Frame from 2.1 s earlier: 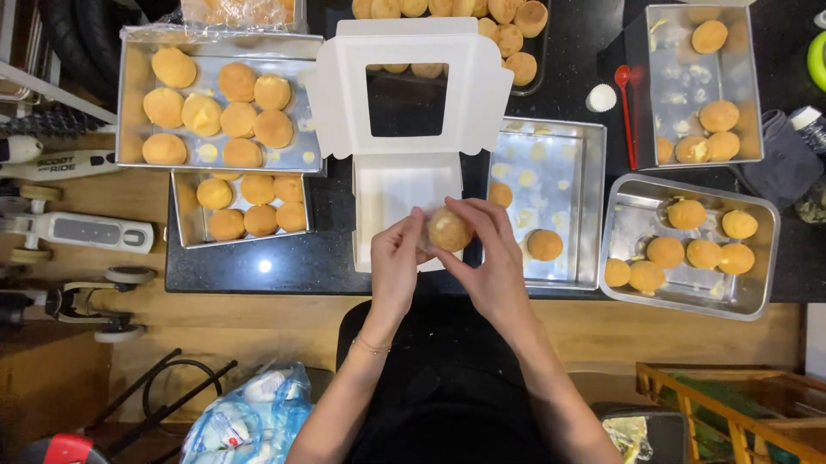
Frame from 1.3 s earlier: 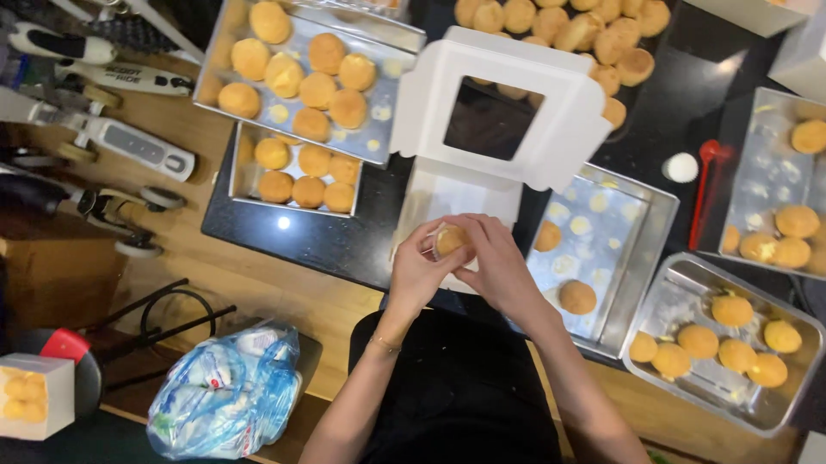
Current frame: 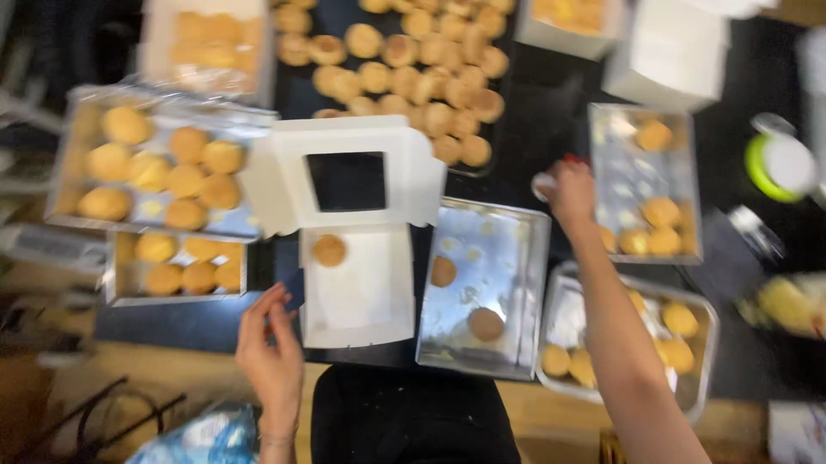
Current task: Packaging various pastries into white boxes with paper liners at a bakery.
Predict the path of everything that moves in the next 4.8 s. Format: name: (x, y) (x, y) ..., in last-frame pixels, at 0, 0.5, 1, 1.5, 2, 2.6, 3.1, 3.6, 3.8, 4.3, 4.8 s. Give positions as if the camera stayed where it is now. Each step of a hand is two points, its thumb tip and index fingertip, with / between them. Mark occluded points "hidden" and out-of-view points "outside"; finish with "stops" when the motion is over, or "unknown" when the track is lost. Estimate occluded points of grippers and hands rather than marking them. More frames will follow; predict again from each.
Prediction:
round golden pastry: (187, 143) (187, 143) (187, 143) (187, 143) (242, 174) (173, 245) (296, 291) (320, 310) (325, 314) (342, 339) (374, 268)
white paper liner: hidden hidden hidden (255, 342) (65, 339) (189, 281) (296, 278) (318, 309) (321, 312) (338, 331) hidden
left hand: (277, 305)/(282, 291) (354, 288)/(357, 275) (370, 316)/(375, 302) (252, 352)/(247, 317) (52, 343)/(51, 319) (171, 268)/(182, 265) (286, 276)/(313, 285) (311, 292)/(333, 289) (315, 295)/(339, 292) (370, 350)/(363, 314) (330, 319)/(323, 284)
right hand: (542, 188)/(555, 178) (521, 174)/(531, 175) (555, 186)/(553, 182) (286, 325)/(276, 313) (245, 188)/(252, 149) (195, 244)/(209, 206) (285, 307)/(314, 266) (309, 326)/(332, 285) (312, 330)/(337, 289) (357, 371)/(350, 317) (372, 286)/(384, 252)

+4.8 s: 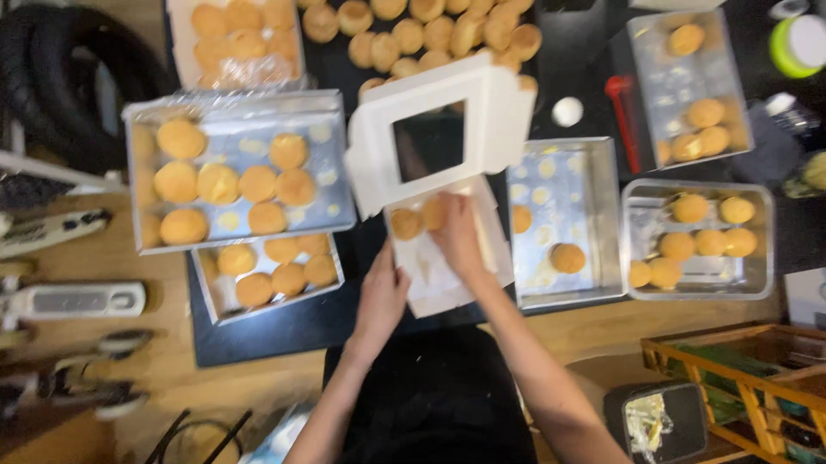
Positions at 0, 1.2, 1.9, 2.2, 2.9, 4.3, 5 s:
round golden pastry: (436, 213) (451, 200) stops
round golden pastry: (639, 273) (639, 273) (639, 273) (639, 273) (613, 283) (508, 239) (484, 235)
white paper liner: hidden hidden (535, 263) (506, 255) (571, 253) (493, 228) (470, 236)
left hand: (403, 268)/(389, 236) (472, 226)/(477, 217) (534, 250)/(533, 246) (508, 240)/(507, 243) (570, 234)/(569, 236) (481, 228)/(494, 228) (479, 244)/(466, 226)
right hand: (431, 233)/(440, 197) (552, 97)/(560, 98) (553, 258)/(550, 251) (694, 270)/(697, 268) (599, 300)/(604, 270) (504, 258)/(511, 220) (483, 259)/(474, 225)

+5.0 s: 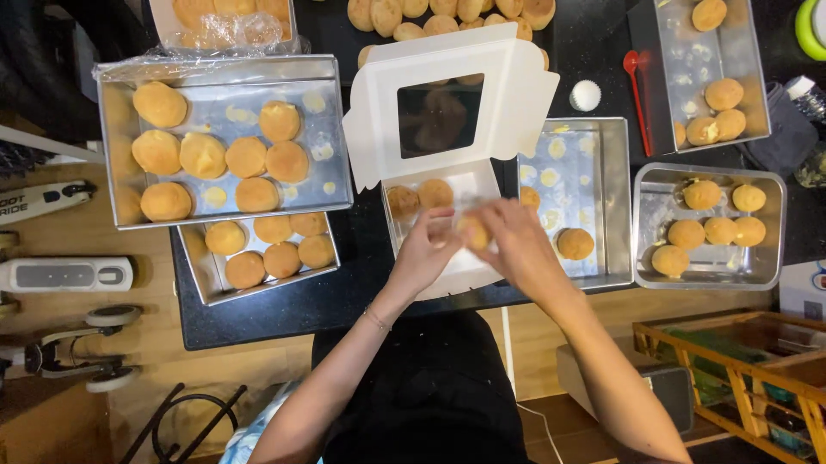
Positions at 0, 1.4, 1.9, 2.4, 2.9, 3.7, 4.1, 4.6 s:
round golden pastry: (472, 232) (462, 170) stops
round golden pastry: (723, 94) (723, 94) (723, 94) (723, 94) (723, 94) (712, 99) (749, 65) (768, 100)
stack of white paper liners: (585, 95) (576, 94) (541, 79) (631, 74) (605, 82) stops
white paper liner: hidden hidden hidden hidden hidden (627, 60) (620, 66) (677, 93)
left hand: (467, 239)/(454, 219) (461, 239)/(459, 236) (584, 130)/(584, 124) (640, 78)/(629, 72) (612, 68)/(610, 63) (628, 51)/(622, 43) (628, 59)/(620, 47) (680, 84)/(667, 81)
right hand: (471, 256)/(463, 220) (584, 96)/(598, 82) (550, 77)/(556, 85) (633, 70)/(642, 76) (608, 87)/(611, 75) (692, 116)/(721, 83) (720, 85)/(747, 63) (727, 125)/(743, 73)

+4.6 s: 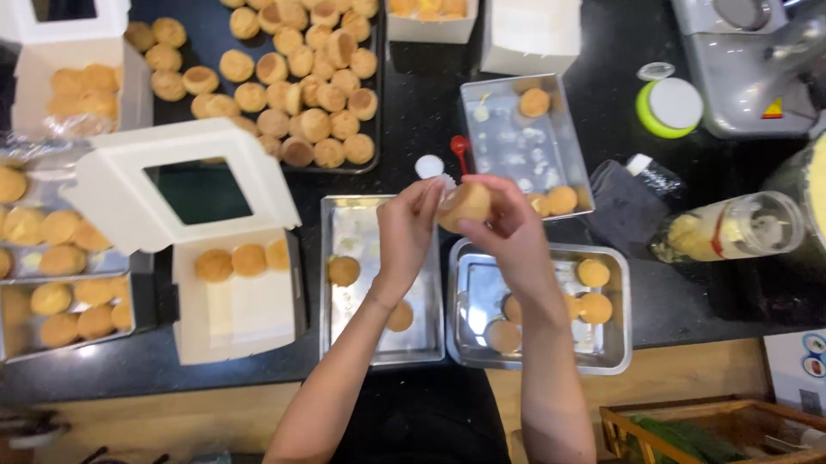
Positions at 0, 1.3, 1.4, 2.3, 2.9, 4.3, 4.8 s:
round golden pastry: (465, 206) (236, 320) (235, 322) (236, 309) stops
stack of white paper liners: (429, 166) (429, 166) (429, 166) (429, 166) (443, 183) stops
white paper liner: hidden hidden hidden hidden hidden (437, 176) (429, 255)
left hand: (437, 184)/(438, 180) (207, 339)/(190, 321) (221, 346)/(206, 326) (291, 284)/(298, 281) (448, 176)/(436, 174) (442, 170)/(425, 164) (432, 242)/(435, 243)
right hand: (461, 223)/(472, 178) (240, 341)/(236, 303) (240, 342)/(239, 304) (387, 286)/(382, 277) (717, 330)/(691, 330) (514, 360)/(546, 348) (534, 285)/(568, 268)

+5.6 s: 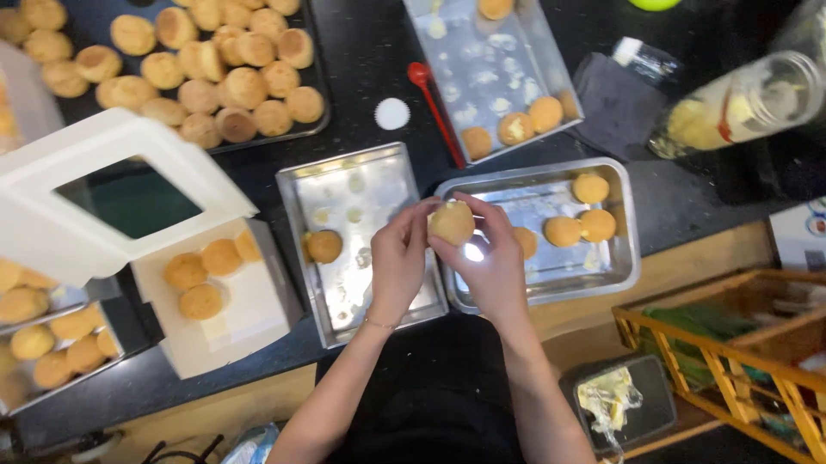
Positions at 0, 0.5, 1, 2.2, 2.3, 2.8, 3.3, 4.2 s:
round golden pastry: (450, 223) (306, 266) (261, 291) (237, 283) stops
stack of white paper liners: (392, 113) (392, 113) (392, 113) (412, 110) (410, 113) (386, 98) (428, 132) (409, 147)
white paper liner: (435, 215) (311, 270) hidden hidden hidden hidden hidden hidden
left hand: (425, 213)/(436, 205) (340, 267)/(325, 241) (292, 292)/(281, 270) (276, 290)/(264, 279) (261, 297)/(263, 289) (336, 180)/(329, 163) (432, 123)/(426, 112) (408, 130)/(405, 117)
right hand: (435, 243)/(457, 196) (327, 287)/(325, 235) (279, 304)/(289, 269) (418, 112)/(424, 99) (411, 113)/(419, 96) (407, 103)/(407, 102) (438, 134)/(443, 127) (495, 136)/(495, 119)

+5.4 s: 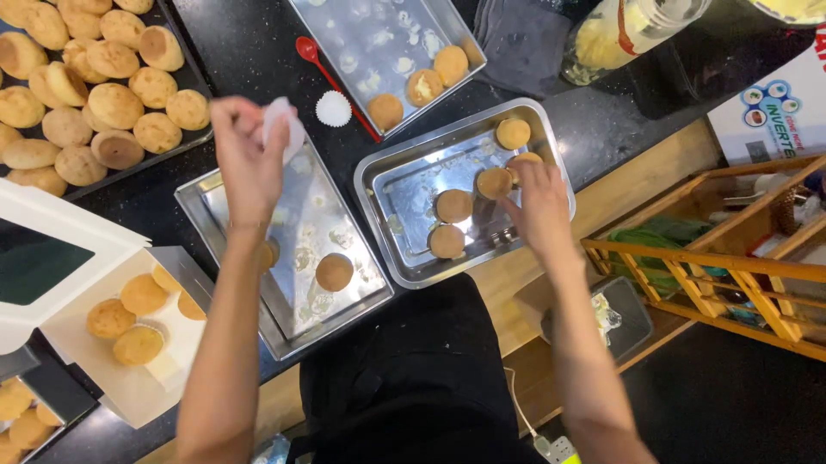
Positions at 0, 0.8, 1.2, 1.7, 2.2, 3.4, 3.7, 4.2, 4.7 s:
round golden pastry: (493, 183) (456, 150) (456, 158) (455, 135) (415, 161) (217, 290) (190, 326) (124, 391) (155, 423)
white paper liner: (283, 130) (237, 228) (233, 248) (210, 253) (223, 254) (260, 281) (235, 310) (184, 333) (208, 390)
left hand: (283, 118)/(262, 110) (237, 225)/(255, 227) (225, 243)/(241, 237) (203, 250)/(224, 245) (214, 248)/(233, 241) (303, 271)/(272, 242) (261, 298)/(243, 272) (212, 354)/(190, 325) (246, 382)/(210, 342)
right hand: (499, 194)/(515, 165) (471, 149)/(474, 139) (470, 148)/(472, 150) (480, 131)/(476, 137) (410, 152)/(442, 153) (289, 292)/(231, 255) (259, 325)/(220, 281) (217, 367)/(184, 333) (243, 409)/(191, 370)

